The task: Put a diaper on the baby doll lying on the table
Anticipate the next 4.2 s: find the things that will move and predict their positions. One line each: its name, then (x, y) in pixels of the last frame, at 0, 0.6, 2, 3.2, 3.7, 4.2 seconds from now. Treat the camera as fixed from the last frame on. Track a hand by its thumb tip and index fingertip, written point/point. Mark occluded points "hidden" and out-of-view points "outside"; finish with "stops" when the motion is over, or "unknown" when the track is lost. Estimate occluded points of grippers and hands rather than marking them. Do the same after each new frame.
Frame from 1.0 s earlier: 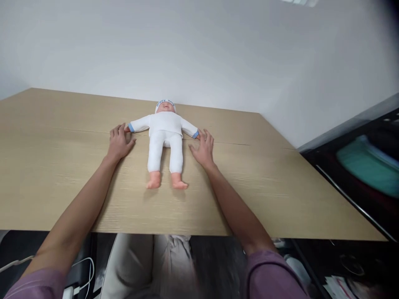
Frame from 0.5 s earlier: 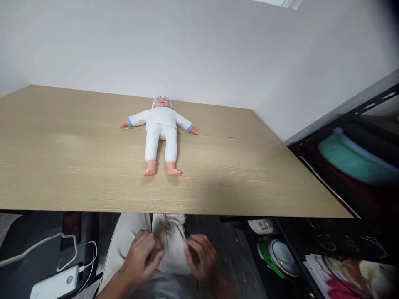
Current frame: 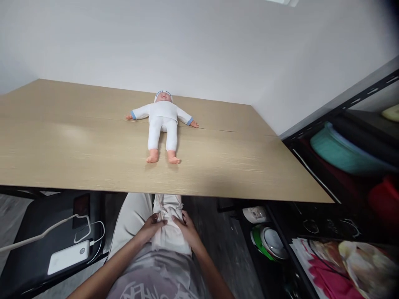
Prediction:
white disposable diaper: (169, 223) (161, 200) (162, 193) hidden (161, 141) (161, 141)
left hand: (169, 224)/(167, 219) (158, 219)/(150, 202) (158, 155)/(173, 154) (176, 122)/(182, 115) (175, 122)/(180, 114) (152, 144)/(159, 139)
right hand: (173, 216)/(174, 213) (165, 213)/(171, 201) (150, 185)/(153, 167) unknown

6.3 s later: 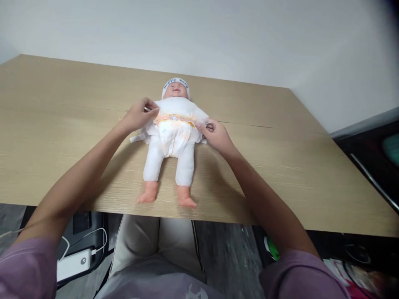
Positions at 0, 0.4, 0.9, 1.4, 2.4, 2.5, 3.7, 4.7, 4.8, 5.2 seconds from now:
left hand: (162, 108)/(156, 111) (198, 129)/(195, 124) (194, 140)/(195, 125) (192, 139)/(195, 114) (144, 139)/(134, 139) (143, 139)/(133, 141) (156, 109)/(151, 113) (169, 151)/(157, 153) (169, 151)/(161, 150) (169, 152)/(160, 149)

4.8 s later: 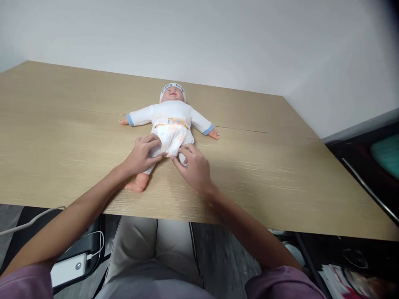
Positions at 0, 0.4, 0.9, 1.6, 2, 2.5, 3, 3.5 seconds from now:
baby doll in white outfit: (171, 124) (171, 124) (171, 124) (171, 124) (171, 124) (171, 124) (172, 127) (193, 182)
white disposable diaper: (170, 137) (171, 138) (171, 140) (171, 140) (171, 140) (170, 140) (170, 140) (205, 202)
left hand: (167, 154)/(160, 152) (168, 155)/(159, 152) (166, 152)/(159, 147) (165, 143)/(161, 150) (161, 136)/(158, 146) (153, 142)/(155, 146) (151, 121)/(143, 111) (149, 183)/(135, 172)
right hand: (172, 156)/(175, 157) (172, 157)/(176, 155) (177, 151)/(184, 152) (174, 154)/(177, 157) (177, 151)/(183, 156) (186, 158)/(186, 153) (194, 126)/(201, 117) (208, 146)/(206, 135)

